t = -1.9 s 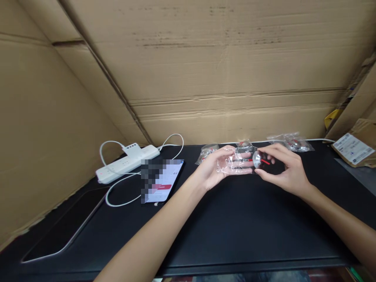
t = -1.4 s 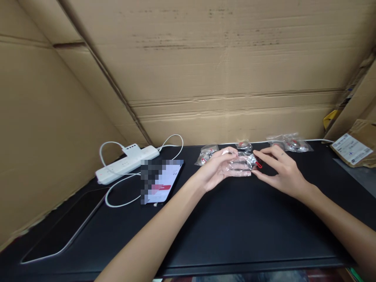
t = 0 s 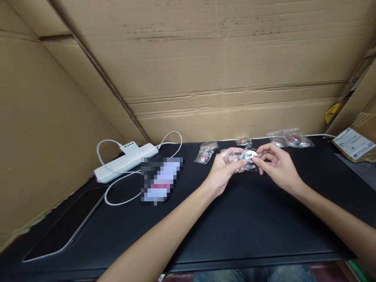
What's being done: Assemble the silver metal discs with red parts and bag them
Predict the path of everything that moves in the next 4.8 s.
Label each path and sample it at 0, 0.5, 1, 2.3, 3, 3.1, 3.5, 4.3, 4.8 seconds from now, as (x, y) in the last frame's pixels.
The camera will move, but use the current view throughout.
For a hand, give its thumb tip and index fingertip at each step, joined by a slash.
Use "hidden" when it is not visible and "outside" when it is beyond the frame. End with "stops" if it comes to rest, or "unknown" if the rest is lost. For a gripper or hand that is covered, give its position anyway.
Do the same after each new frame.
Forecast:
silver disc assembly with red stem: (248, 158) (248, 159) (248, 162) (249, 166) (257, 162) (256, 163) (250, 169) (252, 176) (249, 173)
clear zip bag: (238, 160) (239, 160) (240, 162) (248, 167) (255, 161) (255, 163) (250, 164) (252, 171) (250, 169)
left hand: (251, 161)/(246, 152) (252, 161)/(248, 153) (254, 165)/(251, 154) (254, 166)/(252, 156) (255, 167)/(252, 156) (256, 169)/(255, 159) (252, 162)/(253, 161) (248, 158)/(248, 157) (244, 155)/(245, 156)
right hand: (254, 159)/(258, 156) (253, 161)/(256, 159) (252, 161)/(255, 161) (254, 160)/(258, 162) (263, 152)/(263, 156) (262, 153)/(262, 157) (260, 152)/(260, 157) (257, 157)/(255, 155) (261, 156)/(255, 157)

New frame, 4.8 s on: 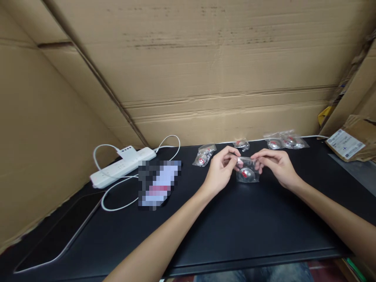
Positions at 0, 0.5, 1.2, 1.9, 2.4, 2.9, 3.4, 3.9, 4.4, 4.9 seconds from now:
silver disc assembly with red stem: (247, 174) (246, 174) (250, 180) (246, 177) (243, 177) (248, 176) (246, 165) (277, 140) stops
clear zip bag: (247, 170) (246, 169) (249, 176) (245, 173) (243, 174) (247, 172) (242, 160) (275, 137) (276, 137) (278, 136)
left hand: (242, 157)/(242, 157) (242, 160)/(245, 155) (247, 164)/(249, 167) (241, 161)/(245, 157) (237, 160)/(242, 157) (249, 166)/(247, 164) (244, 156)/(243, 155) (246, 162)/(244, 153) (248, 168)/(249, 166) (229, 155)/(230, 154)
right hand: (257, 158)/(252, 159) (253, 162)/(252, 156) (250, 167)/(249, 169) (252, 162)/(251, 166) (252, 163)/(250, 169) (254, 160)/(252, 164) (249, 168)/(247, 168) (273, 140)/(279, 146) (279, 140)/(288, 138) (256, 153)/(253, 146)

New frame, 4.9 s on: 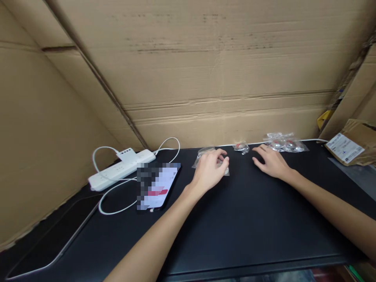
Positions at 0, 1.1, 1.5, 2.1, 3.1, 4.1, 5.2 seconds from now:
clear plastic parts bag: (241, 147) (246, 171) (248, 169) (248, 166) (242, 159) (233, 155) (209, 155)
silver metal disc: (240, 147) (240, 169) (244, 169) (238, 169) (238, 162) (252, 158) (242, 170)
silver metal disc: hidden hidden hidden hidden hidden (252, 158) (245, 171)
small red plastic stem: (237, 146) (244, 163) (247, 171) (242, 173) (239, 164) (255, 161) (247, 176)
left hand: (229, 159)/(230, 157) (250, 167)/(248, 167) (253, 170)/(249, 170) (248, 169)/(246, 167) (240, 163)/(236, 158) (223, 151)/(222, 148) (249, 168)/(246, 165)
right hand: (256, 156)/(253, 149) (249, 160)/(247, 159) (251, 157)/(257, 159) (255, 152)/(258, 153) (250, 157)/(248, 159) (256, 153)/(253, 151) (242, 167)/(245, 165)

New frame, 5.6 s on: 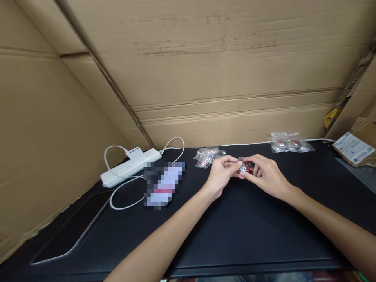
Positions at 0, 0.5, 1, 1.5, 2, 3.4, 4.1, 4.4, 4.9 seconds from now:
silver metal disc: (243, 166) (241, 165) (238, 173) (240, 168) (245, 167) (236, 160) (236, 161) (244, 162) (249, 164)
silver metal disc: (250, 167) (257, 168) (257, 167) (254, 167) (256, 170) stops
small red plastic stem: (247, 168) (241, 167) (243, 166) (244, 165) (245, 163) (250, 159) (252, 159) (253, 161) (255, 161)
left hand: (245, 163)/(241, 164) (241, 165)/(240, 165) (238, 170)/(242, 172) (243, 167)/(243, 167) (251, 168)/(248, 161) (241, 160)/(240, 160) (238, 160)/(242, 159) (245, 164)/(251, 160) (250, 165)/(251, 158)
right hand: (244, 172)/(242, 163) (249, 168)/(247, 165) (256, 165)/(250, 163) (250, 166)/(246, 165) (250, 165)/(248, 166) (253, 158)/(252, 160) (249, 162)/(248, 159) (249, 163)/(248, 165) (252, 161)/(251, 166)

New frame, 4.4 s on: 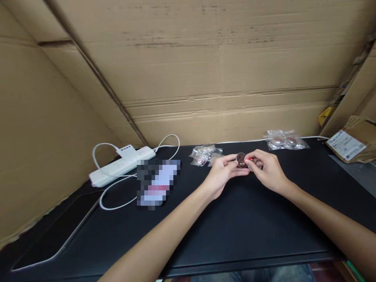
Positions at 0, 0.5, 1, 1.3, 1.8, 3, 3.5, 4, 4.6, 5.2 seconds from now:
silver metal disc: (241, 160) (245, 161) (244, 159) (242, 157) (244, 159) (236, 169) (237, 173) stops
silver metal disc: (253, 167) (253, 167) (253, 167) (253, 167) (253, 167) (253, 167) (252, 165) (244, 163) (243, 162) (236, 163)
small red plastic stem: (250, 159) (252, 158) (249, 159) (245, 158) (246, 159) (253, 166) (252, 163) (244, 161) (245, 162) (248, 156)
left hand: (242, 161)/(248, 157) (247, 163)/(248, 156) (244, 160)/(245, 155) (243, 158)/(243, 153) (245, 161)/(245, 155) (236, 165)/(238, 169) (235, 166)/(238, 167) (242, 163)/(241, 166) (245, 164)/(242, 166) (234, 164)/(238, 161)
right hand: (246, 160)/(244, 163) (249, 159)/(248, 163) (247, 161)/(244, 161) (248, 158)/(247, 154) (247, 158)/(246, 159) (256, 165)/(257, 166) (253, 162)/(254, 163) (249, 160)/(248, 155) (247, 164)/(245, 166) (250, 159)/(251, 156)

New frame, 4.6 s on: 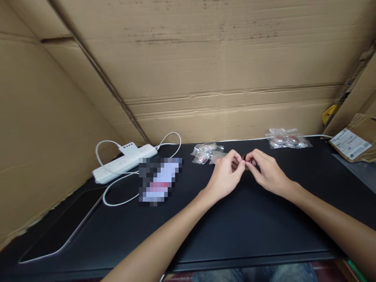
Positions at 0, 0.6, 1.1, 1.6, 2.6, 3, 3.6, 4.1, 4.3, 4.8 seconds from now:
left hand: (246, 162)/(243, 164) (235, 162)/(239, 159) (242, 163)/(245, 162) (245, 165)/(248, 163) stops
right hand: (249, 163)/(247, 165) (252, 157)/(252, 154) (249, 162)/(245, 165) (249, 161)/(248, 164) (249, 165)/(244, 167) (248, 164)/(244, 166) (248, 164)/(244, 166) (249, 164)/(241, 164) (248, 163)/(243, 164) (248, 165)/(243, 167)

